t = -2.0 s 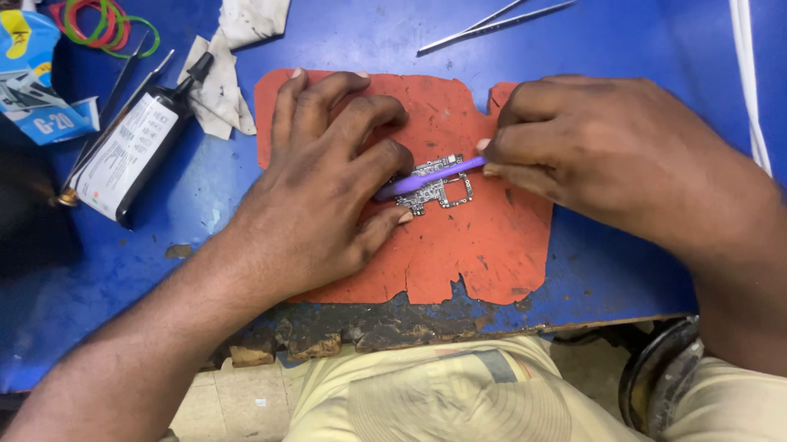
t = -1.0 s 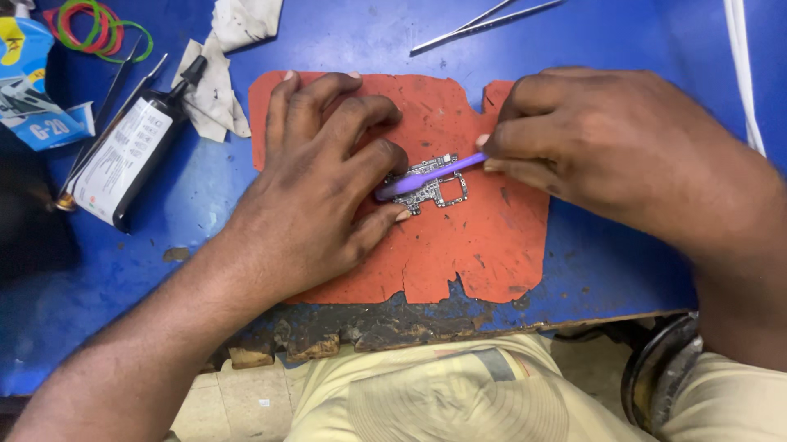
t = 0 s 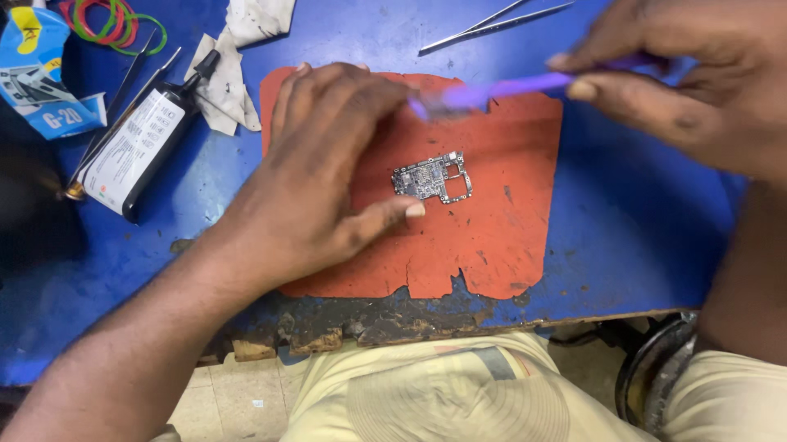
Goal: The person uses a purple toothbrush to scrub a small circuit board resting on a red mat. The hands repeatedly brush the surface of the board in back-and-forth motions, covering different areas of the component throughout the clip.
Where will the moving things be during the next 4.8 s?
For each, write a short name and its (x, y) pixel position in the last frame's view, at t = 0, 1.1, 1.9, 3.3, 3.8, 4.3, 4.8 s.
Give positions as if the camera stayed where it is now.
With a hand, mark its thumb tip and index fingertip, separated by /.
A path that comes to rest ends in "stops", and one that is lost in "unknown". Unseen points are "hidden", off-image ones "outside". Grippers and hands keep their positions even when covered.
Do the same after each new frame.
purple toothbrush: (541, 83) (338, 165) (336, 168) (350, 179) (348, 167) (355, 175) (346, 149)
small circuit board: (432, 179) (432, 179) (432, 179) (432, 179) (432, 179) (433, 185) (428, 163)
left hand: (409, 215)/(399, 104) (324, 172)/(325, 161) (310, 174)/(321, 168) (339, 179)/(349, 166) (326, 177)/(339, 159) (338, 189)/(353, 166) (326, 167)/(347, 148)
right hand: (584, 93)/(571, 69) outside outside (504, 80)/(489, 59) (492, 114)/(477, 100) (458, 214)/(423, 142) (459, 206)/(428, 121)

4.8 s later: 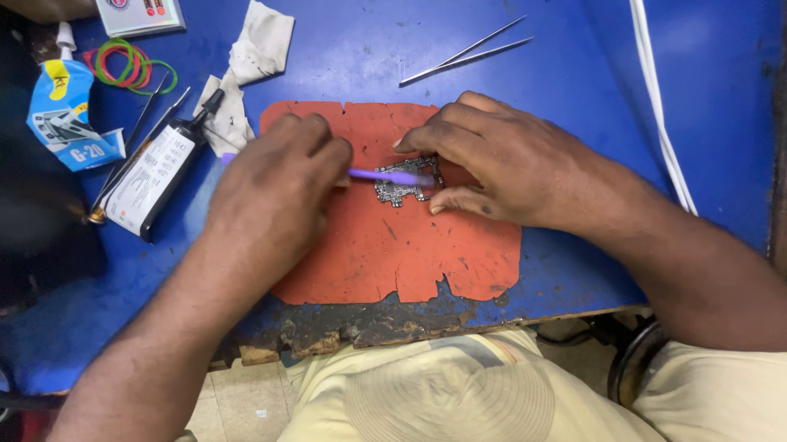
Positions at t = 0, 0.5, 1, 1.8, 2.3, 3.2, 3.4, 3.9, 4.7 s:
purple toothbrush: (334, 171) (342, 175) (336, 170) (330, 163) (340, 168) (327, 166) (333, 166) (311, 164) (300, 161)
small circuit board: (408, 180) (398, 177) (382, 165) (408, 166) stops
left hand: (316, 187)/(334, 170) (323, 189)/(338, 176) (323, 182)/(331, 169) (309, 177)/(331, 162) (331, 182)/(347, 172) (320, 181)/(338, 169) (322, 180)/(350, 154) (303, 174)/(326, 163) (303, 171)/(316, 164)
right hand: (439, 218)/(406, 144) (436, 208)/(403, 148) (403, 220)/(385, 134) (435, 193)/(406, 123) (434, 197)/(408, 122) (432, 197)/(406, 123) stops

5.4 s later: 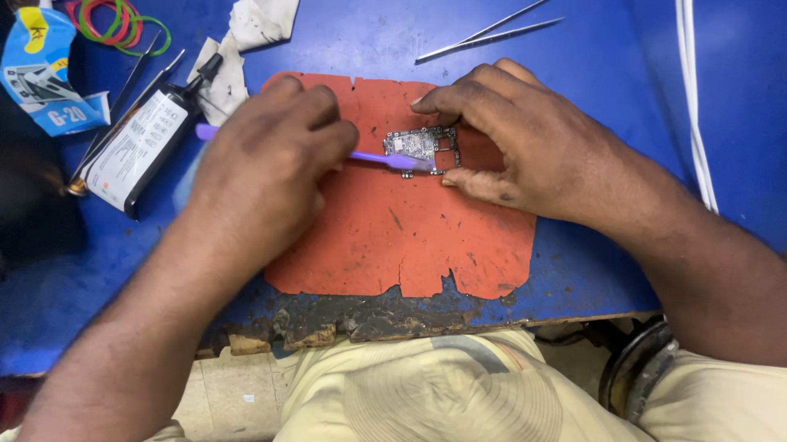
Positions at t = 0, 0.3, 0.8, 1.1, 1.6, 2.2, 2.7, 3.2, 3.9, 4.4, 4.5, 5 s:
purple toothbrush: (317, 150) (304, 136) (314, 146) (327, 146) (331, 140) (332, 135) (316, 122) (321, 128) (331, 126) (314, 134) (317, 131) (346, 132)
left hand: (315, 158)/(340, 152) (306, 146)/(324, 139) (314, 158)/(336, 151) (324, 151)/(346, 147) (327, 151)/(351, 142) (337, 140)/(349, 138) (315, 131)/(337, 120) (328, 134)/(345, 128) (341, 130)/(346, 131) (314, 146)/(330, 137) (318, 143)/(341, 125) (356, 141)/(366, 133)

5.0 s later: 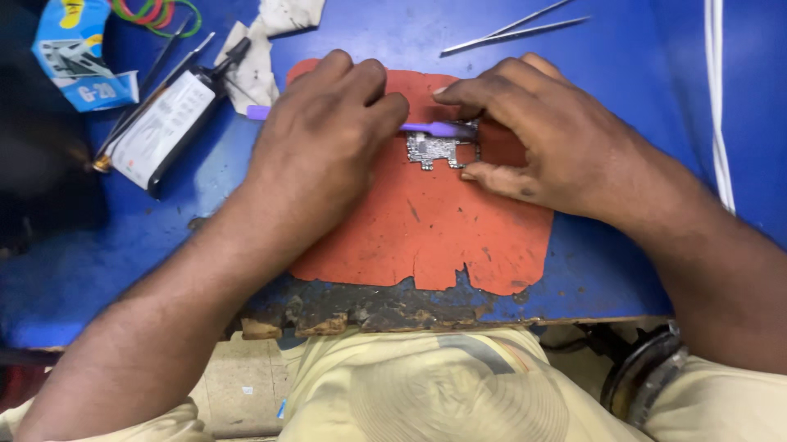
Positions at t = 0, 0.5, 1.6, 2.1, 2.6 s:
purple toothbrush: (363, 123) (313, 123) (340, 138) (330, 128) (327, 117)
left hand: (372, 133)/(382, 124) (322, 132)/(343, 115) (348, 146)/(367, 141) (346, 130)/(351, 128) (340, 125)/(353, 118)

